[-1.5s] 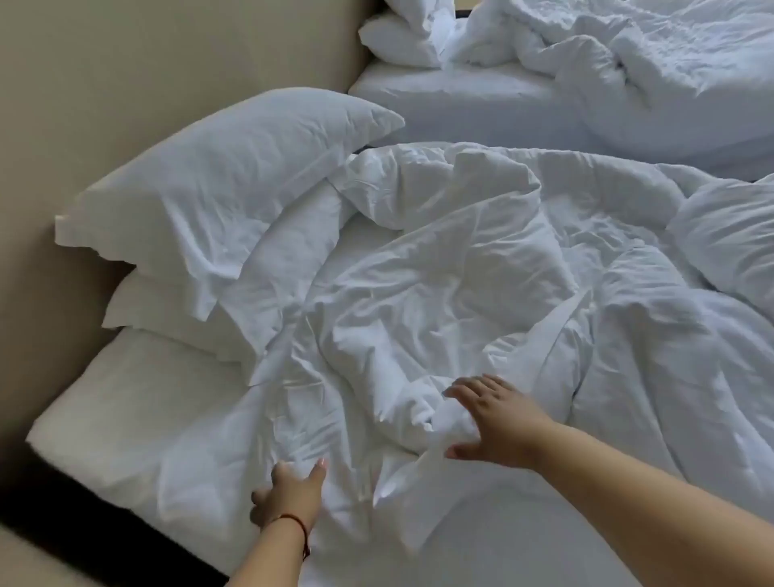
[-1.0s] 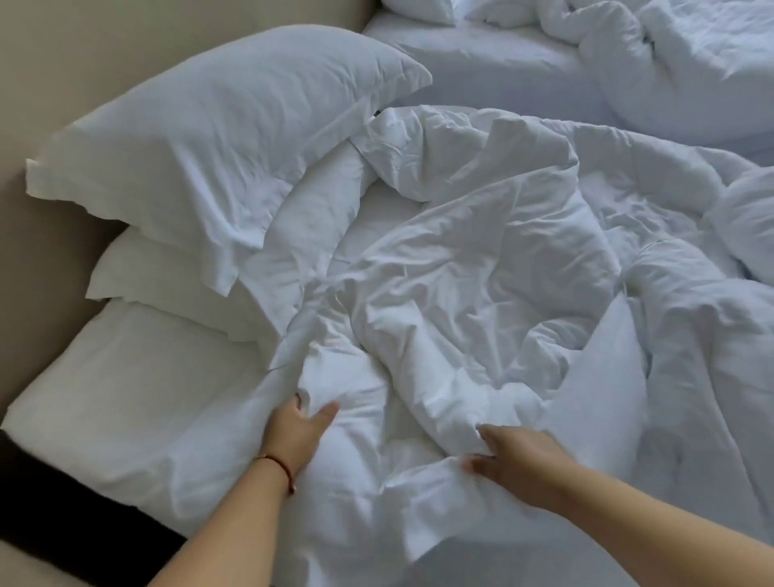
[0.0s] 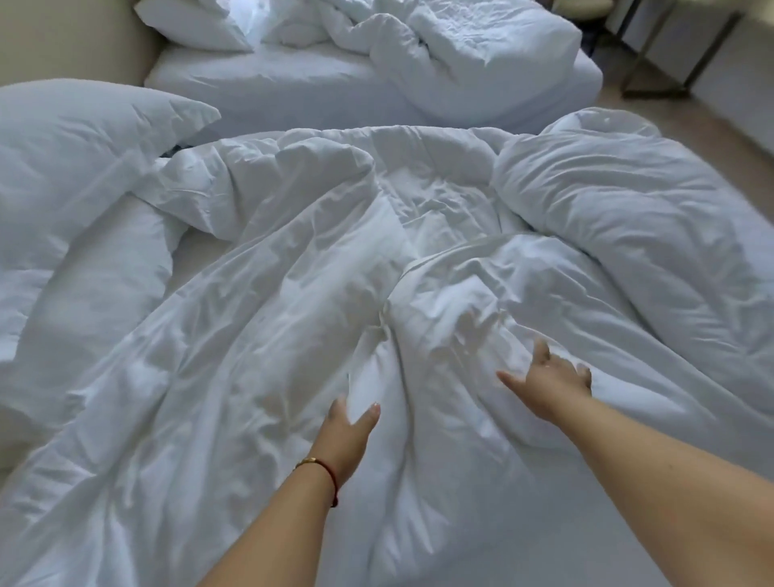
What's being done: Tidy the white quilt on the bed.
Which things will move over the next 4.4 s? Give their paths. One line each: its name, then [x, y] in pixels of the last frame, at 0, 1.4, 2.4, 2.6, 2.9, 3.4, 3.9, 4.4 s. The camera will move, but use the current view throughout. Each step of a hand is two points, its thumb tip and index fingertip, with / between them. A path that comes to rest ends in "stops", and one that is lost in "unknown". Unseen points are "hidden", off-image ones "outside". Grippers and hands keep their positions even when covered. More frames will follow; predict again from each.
white quilt: [405, 315] [643, 409] [694, 299] outside outside outside outside outside
left hand: [377, 404]/[349, 393] [651, 520]/[643, 551] [735, 356]/[741, 392] outside outside outside outside outside
right hand: [502, 366]/[542, 338] outside outside outside outside outside outside outside

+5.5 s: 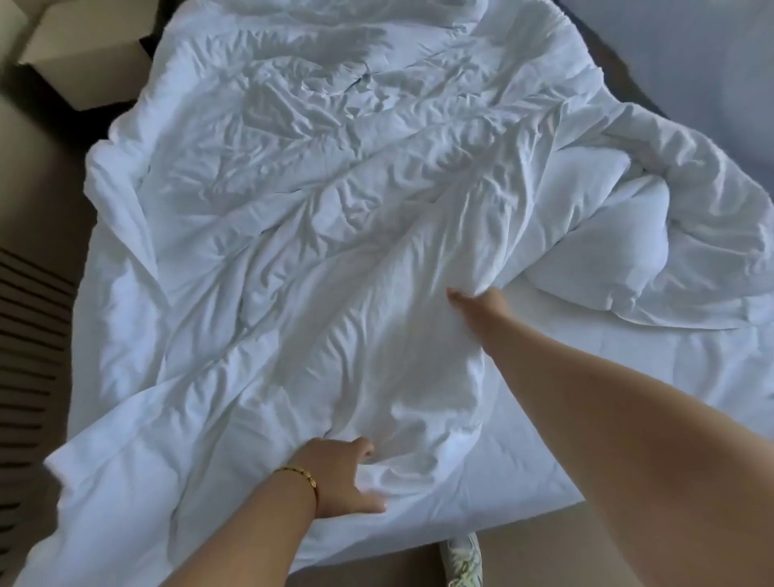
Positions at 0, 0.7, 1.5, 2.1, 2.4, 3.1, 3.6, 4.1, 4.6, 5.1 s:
white quilt: [351, 230] [409, 480] [489, 287] [539, 176] [571, 170] [653, 200] outside outside [680, 199] [658, 237]
left hand: [388, 496]/[373, 457] outside [767, 516]/[669, 447] outside [696, 336]/[674, 365] outside outside outside outside outside
right hand: [442, 288]/[461, 292] outside outside outside/[734, 255] outside outside outside outside outside outside

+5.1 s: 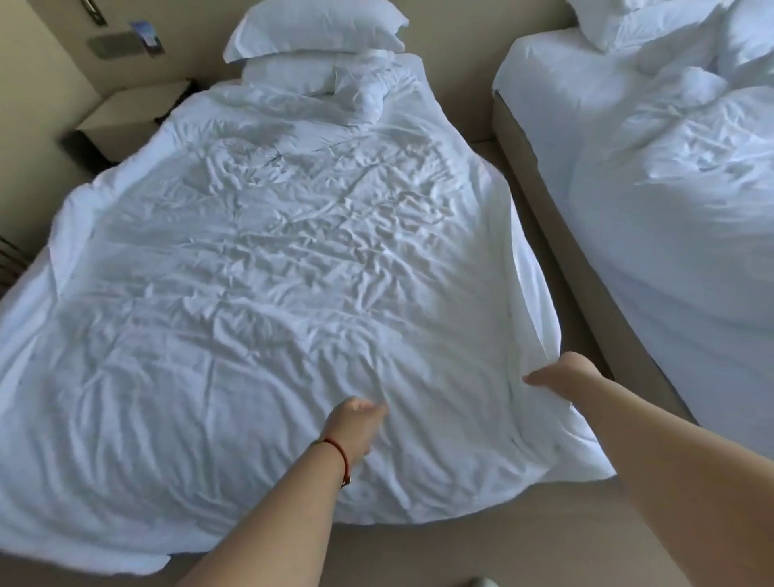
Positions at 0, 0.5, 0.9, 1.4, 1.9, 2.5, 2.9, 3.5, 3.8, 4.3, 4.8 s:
white quilt: [290, 284] [151, 335] [90, 348] [126, 290] [175, 284] [141, 296] [131, 300] [134, 315] [111, 314] [103, 316] [74, 318]
left hand: [378, 406]/[379, 410] [162, 428]/[206, 436] outside/[59, 465] [68, 376]/[102, 388] [191, 325]/[188, 334] [113, 363]/[118, 371] [80, 420]/[121, 413] [109, 436]/[120, 409] outside outside outside
right hand: [524, 379]/[543, 382] [209, 333]/[233, 314] [117, 389]/[141, 354] [105, 421]/[133, 421] [180, 372]/[219, 351] [185, 375]/[222, 363] [291, 375]/[314, 388] [155, 420]/[189, 387] [83, 407]/[126, 374] [63, 421]/[105, 394] [51, 402]/[94, 398]

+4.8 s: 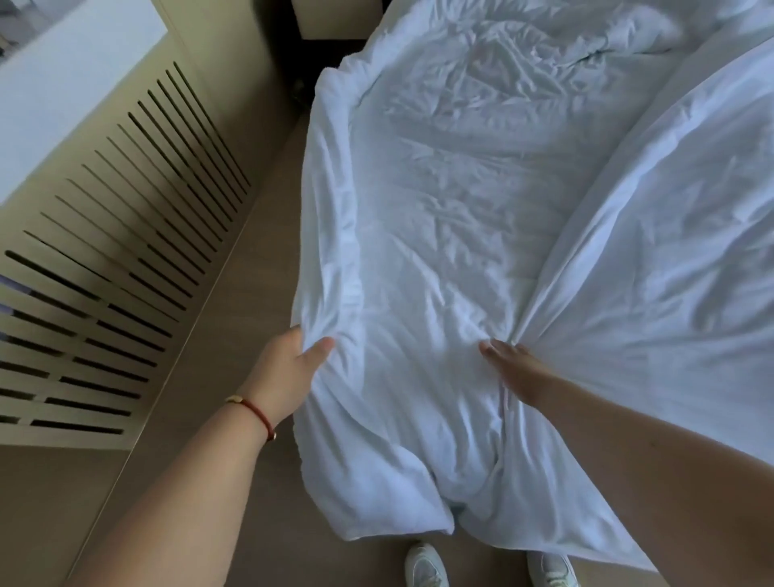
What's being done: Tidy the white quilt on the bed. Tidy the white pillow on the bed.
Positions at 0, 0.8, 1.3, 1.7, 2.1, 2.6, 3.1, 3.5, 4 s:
white quilt: [520, 242] [619, 229] [599, 229] [596, 242] [581, 246] [582, 234] [552, 172] stops
left hand: [330, 334]/[325, 346] outside [770, 350]/[741, 325] [716, 402]/[690, 357] [714, 412]/[683, 365] [761, 429]/[709, 386] outside outside outside
right hand: [477, 347]/[484, 345] outside outside outside outside outside outside unknown

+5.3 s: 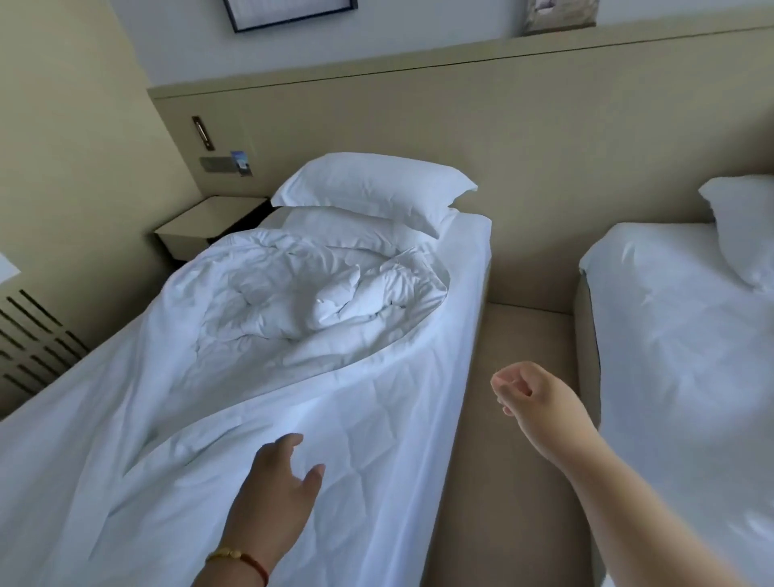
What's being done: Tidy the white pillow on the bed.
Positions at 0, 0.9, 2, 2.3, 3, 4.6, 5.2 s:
white quilt: [181, 399] [181, 399] [257, 374] [273, 356] [366, 258] [248, 347] [236, 383]
left hand: [322, 460]/[303, 430] [346, 226]/[326, 230] [329, 270]/[321, 277] [317, 230]/[307, 244] [325, 129]/[330, 134] [243, 251]/[231, 260] [338, 321]/[307, 317]
right hand: [495, 378]/[494, 385] [396, 215]/[398, 220] [363, 279]/[371, 287] [359, 234]/[366, 244] [397, 109]/[395, 123] [288, 181]/[288, 180] [345, 301]/[318, 298]

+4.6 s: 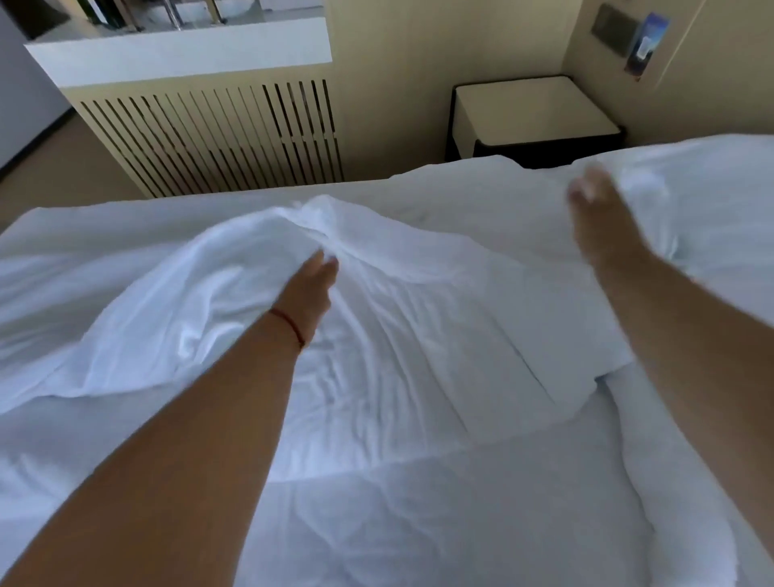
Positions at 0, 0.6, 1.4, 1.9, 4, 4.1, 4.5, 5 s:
white quilt: [327, 333] [318, 335] [345, 392] [381, 384] [401, 377] [395, 388] [410, 368] [449, 346]
left hand: [336, 261]/[327, 251] [387, 469]/[372, 403] [373, 544]/[363, 531] [532, 384]/[527, 400] unknown
right hand: [573, 182]/[590, 174] [440, 450]/[425, 391] [424, 570]/[440, 547] [589, 365]/[636, 348] [558, 322]/[588, 294] [537, 361]/[562, 330] [677, 297]/[690, 304] [642, 370]/[681, 403]

